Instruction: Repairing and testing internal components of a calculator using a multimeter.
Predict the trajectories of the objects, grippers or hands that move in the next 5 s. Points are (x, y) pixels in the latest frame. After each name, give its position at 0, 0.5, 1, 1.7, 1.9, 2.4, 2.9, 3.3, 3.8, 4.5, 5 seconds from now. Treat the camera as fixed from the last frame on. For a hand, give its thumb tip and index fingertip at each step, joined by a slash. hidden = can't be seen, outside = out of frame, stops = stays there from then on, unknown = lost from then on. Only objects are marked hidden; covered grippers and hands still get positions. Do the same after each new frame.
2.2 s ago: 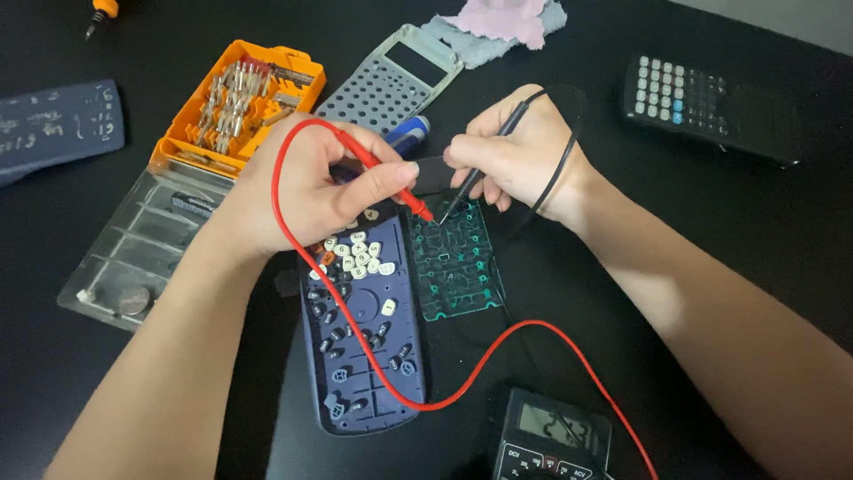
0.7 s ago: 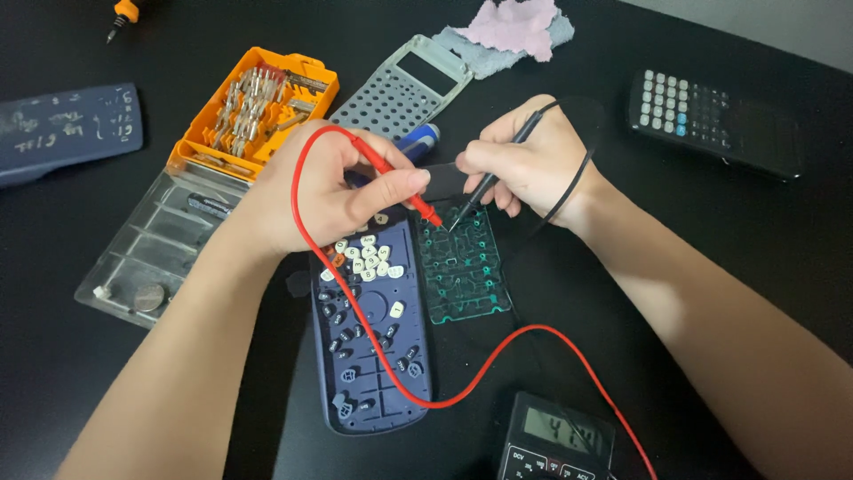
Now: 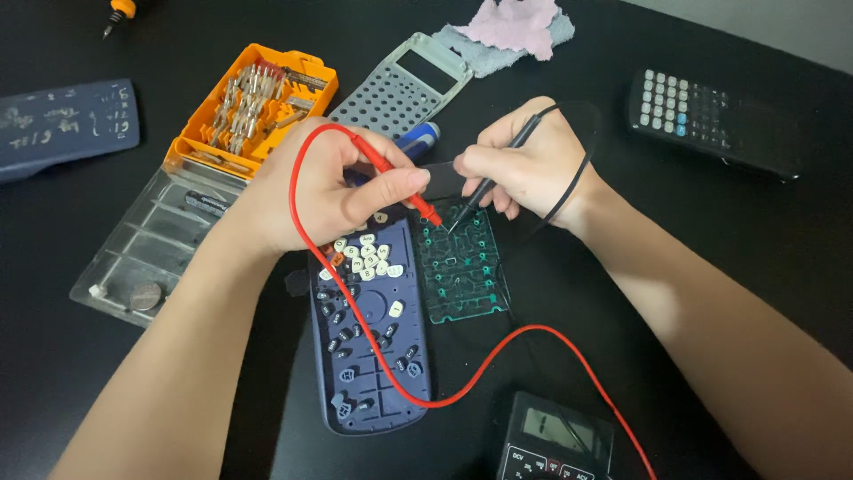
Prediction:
left hand: (424, 184)/(403, 200) (423, 184)/(397, 201) (424, 182)/(391, 204) (425, 181)/(402, 197) (425, 182)/(398, 199) (426, 183)/(400, 199) (425, 184)/(385, 205) (424, 182)/(401, 200) (421, 178)/(414, 200) stops

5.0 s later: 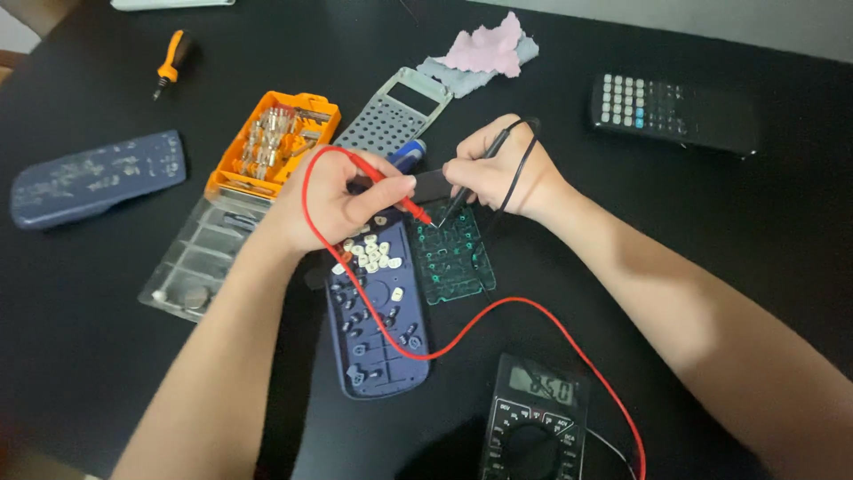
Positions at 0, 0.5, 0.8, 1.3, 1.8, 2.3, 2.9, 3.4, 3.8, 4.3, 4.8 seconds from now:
red multimeter probe: (391, 188) (389, 187) (389, 187) (376, 163) (487, 229) (585, 287) (579, 276) (363, 149) (365, 158) (378, 175) (383, 179)
black multimeter probe: (478, 172) (481, 170) (480, 170) (488, 152) (497, 135) (490, 122) (492, 123) (475, 178) (479, 181) stops
black digital multimeter: (533, 435) (533, 435) (533, 435) (533, 435) (551, 400) (564, 275) (563, 300) (553, 284) stops
left hand: (406, 187)/(401, 206) (405, 184)/(402, 206) (405, 183)/(401, 205) (400, 149)/(404, 163) (546, 450)/(537, 441) (546, 286)/(552, 276) (561, 266)/(560, 265) (363, 123)/(386, 154) (380, 161)/(367, 151) (388, 181)/(372, 168) (392, 183)/(377, 171)
right hand: (452, 174)/(458, 191) (454, 172)/(465, 195) (451, 172)/(464, 194) (462, 109)/(467, 162) (547, 60)/(478, 148) (552, 73)/(513, 124) (564, 52)/(488, 126) (473, 159)/(470, 174) (466, 196)/(464, 185) stops

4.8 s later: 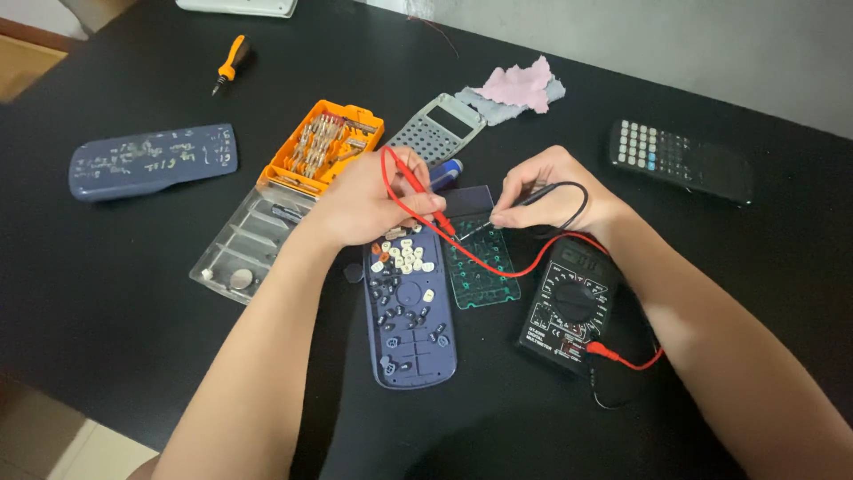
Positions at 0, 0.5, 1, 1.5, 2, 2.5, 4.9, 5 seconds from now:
red multimeter probe: (425, 196) (431, 199) (426, 194) (425, 195) (425, 197) (424, 194) outside outside
left hand: (435, 201)/(420, 189) (440, 210)/(434, 203) (437, 197)/(427, 197) (436, 199)/(426, 199) (437, 200)/(427, 200) (437, 197)/(426, 198) (644, 416)/(690, 366) (641, 399)/(686, 352)

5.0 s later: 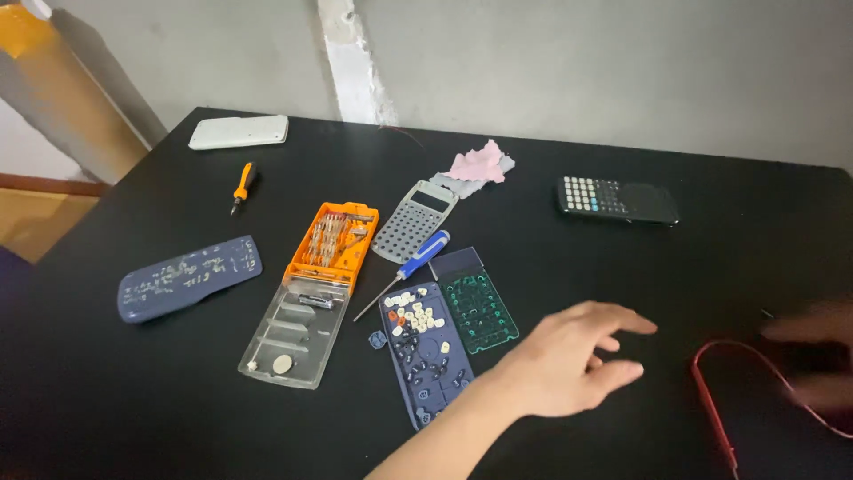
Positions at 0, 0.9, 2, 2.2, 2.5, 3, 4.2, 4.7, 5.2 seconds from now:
green circuit board with LCD: (476, 304) (478, 314) (438, 216) (474, 220) (469, 293) (477, 253) (474, 268) (501, 203) (489, 279)
pink and grey cleaning cloths: (475, 168) (442, 234) (488, 225) (448, 214) (456, 246) (450, 223) (433, 229) (455, 247) (449, 259)
left hand: (626, 372)/(648, 331) (405, 208)/(422, 198) (470, 251)/(457, 180) (455, 241)/(441, 174) (452, 239)/(445, 219) (449, 227)/(450, 209) (412, 214)/(430, 199) (440, 226)/(464, 225) (459, 233)/(458, 229)

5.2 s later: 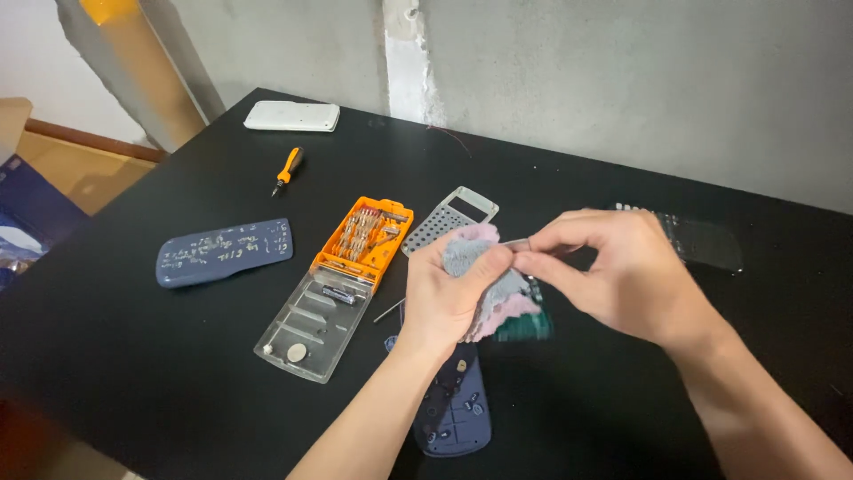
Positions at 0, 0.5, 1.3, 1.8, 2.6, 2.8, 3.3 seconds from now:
green circuit board with LCD: (526, 307) (662, 186) (539, 271) (519, 248) (543, 222) (529, 242) (641, 155)
pink and grey cleaning cloths: (485, 277) (373, 231) (445, 244) (430, 225) (523, 254) (505, 232) (495, 295)
left hand: (503, 255)/(501, 250) (328, 212)/(375, 190) (489, 251)/(486, 243) (419, 215)/(437, 212) (516, 277)/(534, 270) (499, 262)/(519, 246) (495, 315)/(491, 312)
right hand: (527, 267)/(525, 253) (698, 139)/(717, 145) (536, 228)/(533, 209) (558, 184)/(527, 190) (583, 174)/(547, 183) (568, 184)/(535, 193) (716, 118)/(658, 110)

